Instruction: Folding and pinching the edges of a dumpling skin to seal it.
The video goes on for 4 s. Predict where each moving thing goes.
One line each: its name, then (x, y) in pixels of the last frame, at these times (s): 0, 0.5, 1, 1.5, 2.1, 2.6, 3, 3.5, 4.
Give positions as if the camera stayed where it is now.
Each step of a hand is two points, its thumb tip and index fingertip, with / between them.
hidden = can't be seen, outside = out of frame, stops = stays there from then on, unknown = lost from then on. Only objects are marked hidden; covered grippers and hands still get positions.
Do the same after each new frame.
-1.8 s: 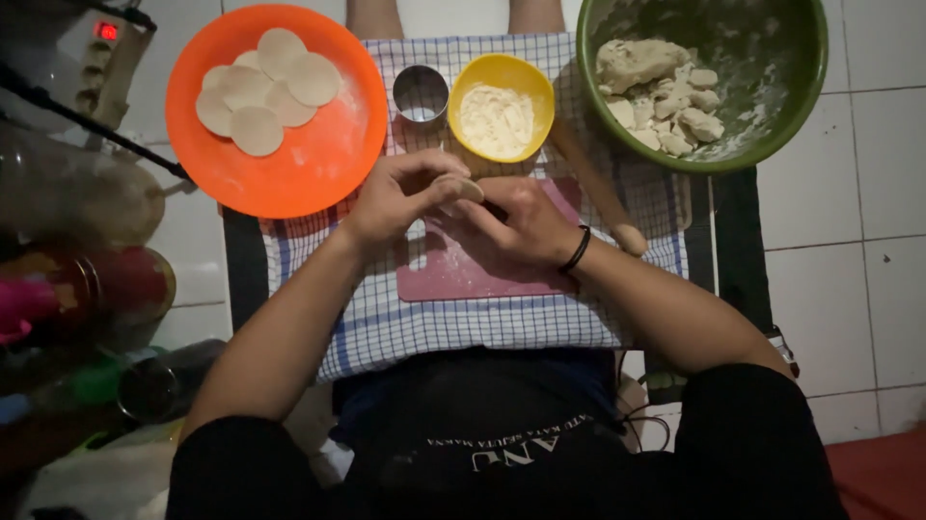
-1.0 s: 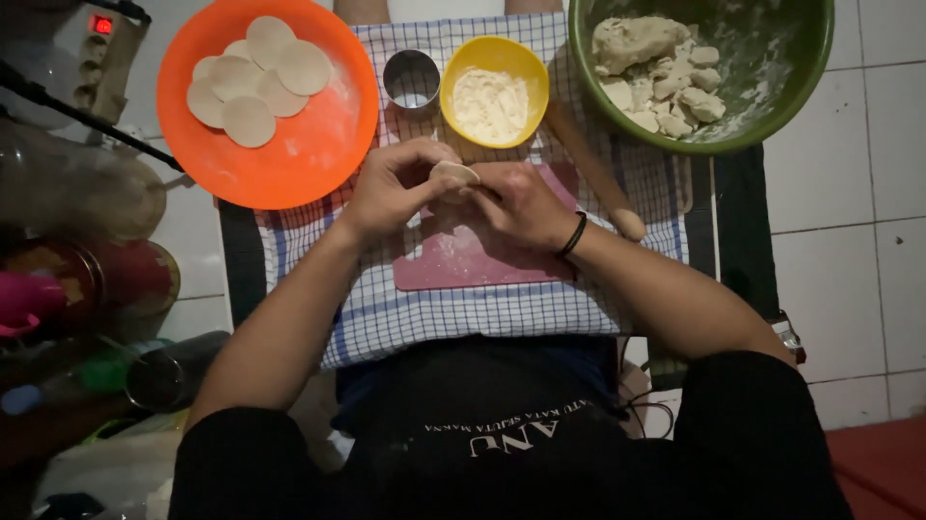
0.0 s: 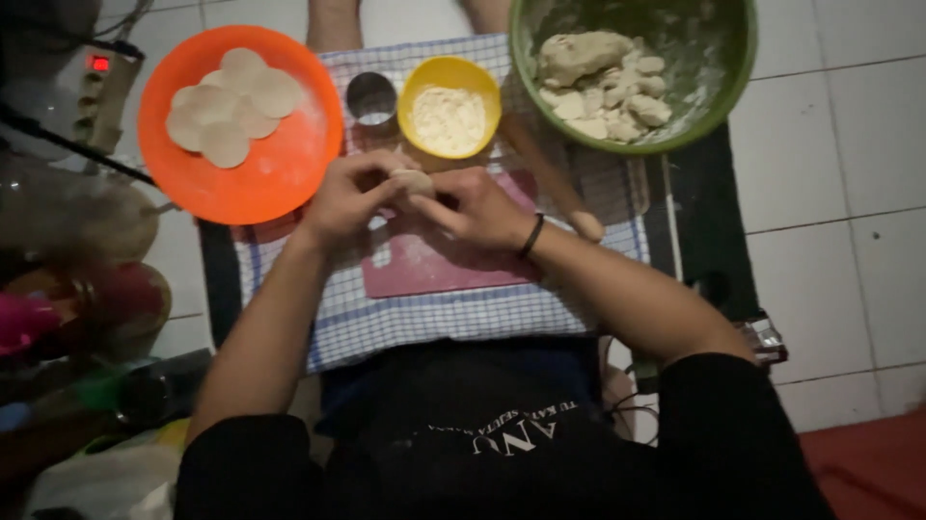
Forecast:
round dumpling skin: (412, 183) (403, 156) (385, 146) (521, 217) (633, 256) (500, 197) (482, 192) (478, 199) (481, 190)
left hand: (410, 184)/(407, 181) (406, 153)/(397, 155) (389, 147)/(380, 148) (526, 220)/(525, 219) (638, 265)/(635, 259) (518, 212)/(512, 198) (487, 188)/(483, 187) (492, 202)/(485, 202) (482, 190)/(480, 187)
right hand: (417, 205)/(438, 215) (400, 173)/(413, 186) (385, 164)/(392, 177) (521, 239)/(512, 234) (619, 266)/(623, 270) (511, 212)/(517, 214) (488, 213)/(504, 215) (487, 215)/(497, 216) (483, 211)/(492, 210)

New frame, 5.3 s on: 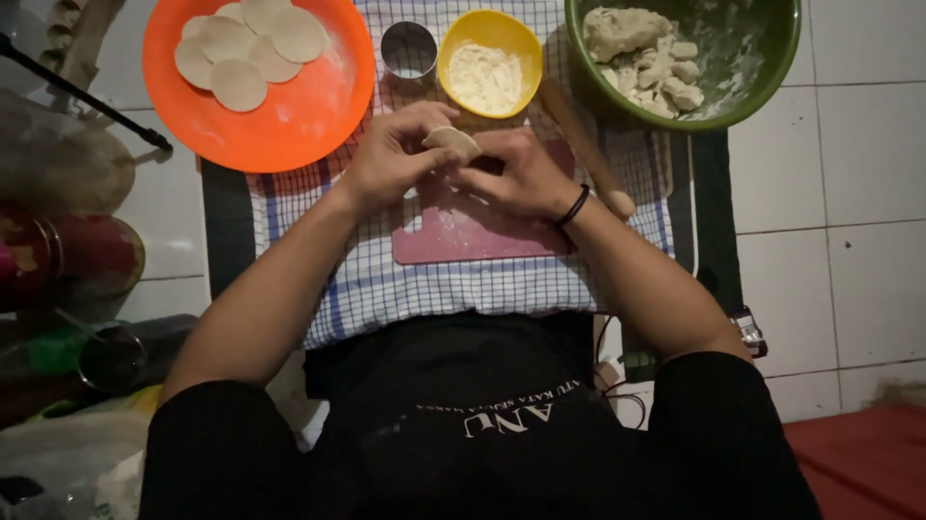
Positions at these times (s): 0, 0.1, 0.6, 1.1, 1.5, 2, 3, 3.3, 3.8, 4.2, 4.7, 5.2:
left hand: (464, 158)/(449, 156) (466, 152)/(455, 141) (458, 147)/(456, 139) (459, 154)/(459, 144) (457, 149)/(454, 145) (456, 153)/(456, 143) (446, 136)/(451, 118) (446, 136)/(450, 114) (449, 143)/(448, 115) (455, 140)/(453, 135) (458, 147)/(457, 142) (447, 135)/(446, 132)
right hand: (452, 179)/(469, 180) (458, 163)/(468, 172) (459, 163)/(468, 170) (472, 168)/(464, 164) (460, 168)/(457, 162) (458, 177)/(458, 162) (456, 177)/(465, 118) (463, 172)/(461, 122) (460, 145)/(460, 129) (456, 154)/(454, 142) stops

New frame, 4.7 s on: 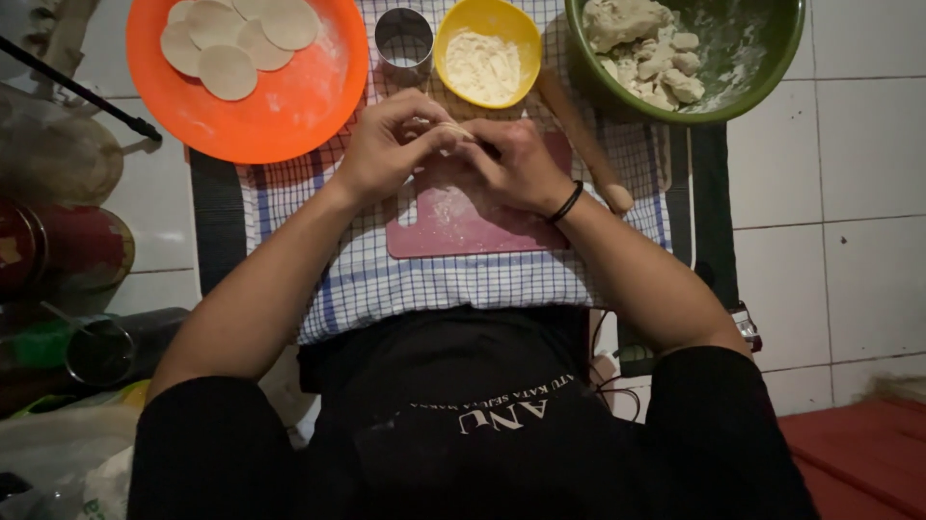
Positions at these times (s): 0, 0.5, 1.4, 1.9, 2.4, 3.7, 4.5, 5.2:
left hand: (454, 138)/(453, 133) (443, 126)/(442, 122) (440, 126)/(441, 128) (439, 125)/(440, 123) (427, 104)/(446, 84) (435, 116)/(451, 96) (445, 138)/(452, 75) (435, 130)/(453, 91)

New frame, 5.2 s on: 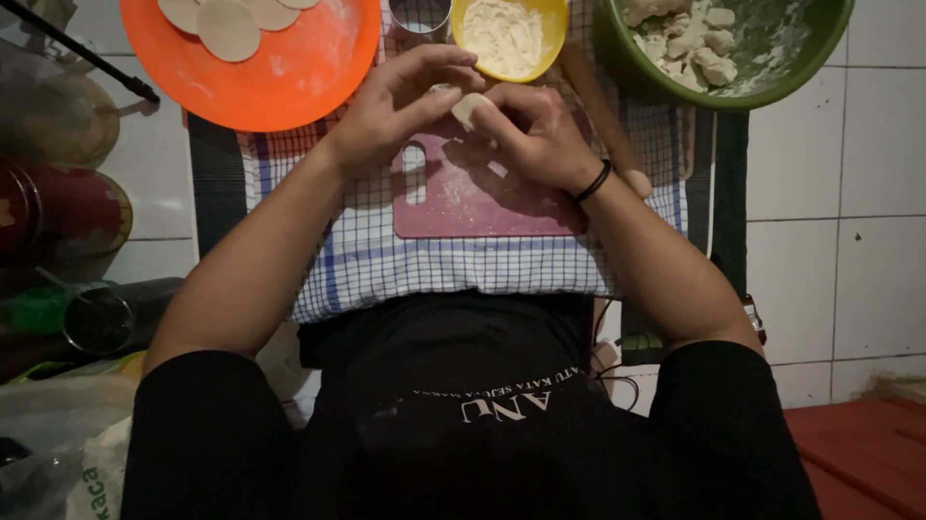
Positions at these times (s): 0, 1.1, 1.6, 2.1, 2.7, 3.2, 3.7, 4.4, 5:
round dumpling skin: (472, 108) (465, 106) (470, 106) (460, 110) (454, 95) (469, 113) (474, 98) stops
left hand: (452, 101)/(473, 59) (448, 87)/(469, 72) (461, 111)/(469, 102) (429, 99)/(434, 110) (473, 118)/(474, 88) (468, 109)/(454, 100) (476, 121)/(475, 93) (463, 103)/(469, 96) (465, 104)/(481, 82)
right hand: (478, 115)/(472, 126) (474, 120)/(466, 129) (471, 128)/(467, 128) (470, 130)/(461, 119) (475, 115)/(463, 94) (463, 137)/(452, 81) (465, 119)/(467, 86) (471, 117)/(479, 101) (479, 118)/(478, 128)

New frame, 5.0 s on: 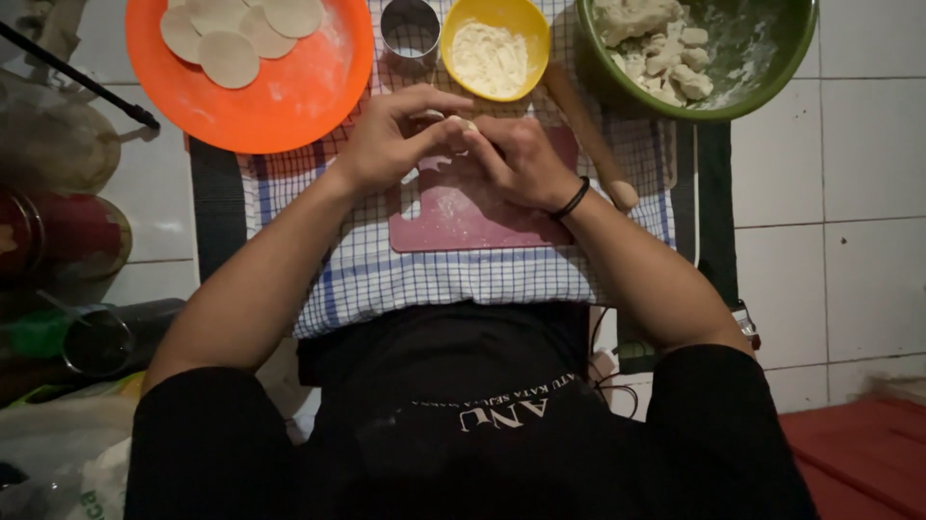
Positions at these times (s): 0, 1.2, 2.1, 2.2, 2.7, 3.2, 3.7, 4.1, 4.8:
left hand: (456, 128)/(470, 107) (466, 143)/(461, 137) (450, 111)/(452, 109) (455, 114)/(457, 109) (457, 120)/(454, 109) (459, 126)/(464, 105) (451, 117)/(456, 106) (457, 141)/(469, 112) (457, 125)/(462, 133)
right hand: (469, 140)/(469, 150) (464, 152)/(463, 155) (459, 143)/(459, 141) (463, 140)/(461, 136) (457, 152)/(458, 149) (466, 144)/(463, 147) (459, 160)/(466, 152) (467, 149)/(461, 137) (456, 160)/(461, 116)

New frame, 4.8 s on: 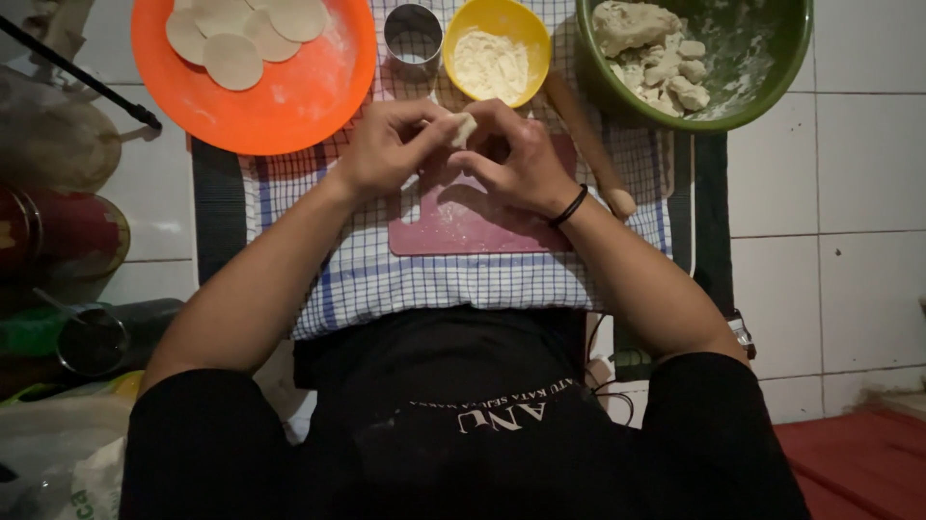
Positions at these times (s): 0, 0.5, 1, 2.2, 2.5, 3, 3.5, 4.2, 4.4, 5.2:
round dumpling skin: (462, 130) (460, 127) (460, 128) (446, 129) (450, 125) (458, 135) (455, 167) stops
left hand: (456, 130)/(461, 138) (460, 123)/(463, 125) (452, 127)/(460, 121) (460, 144)/(452, 125) (458, 141)/(459, 117) (457, 138)/(458, 127) (462, 149)/(474, 137) (437, 103)/(457, 110) stops
right hand: (455, 165)/(460, 122) (459, 129)/(453, 110) (466, 129)/(465, 123) (453, 156)/(451, 89) (463, 143)/(454, 113) (473, 133)/(461, 95) (463, 163)/(443, 150) (451, 173)/(440, 169) (446, 169)/(428, 162) (448, 173)/(436, 172)

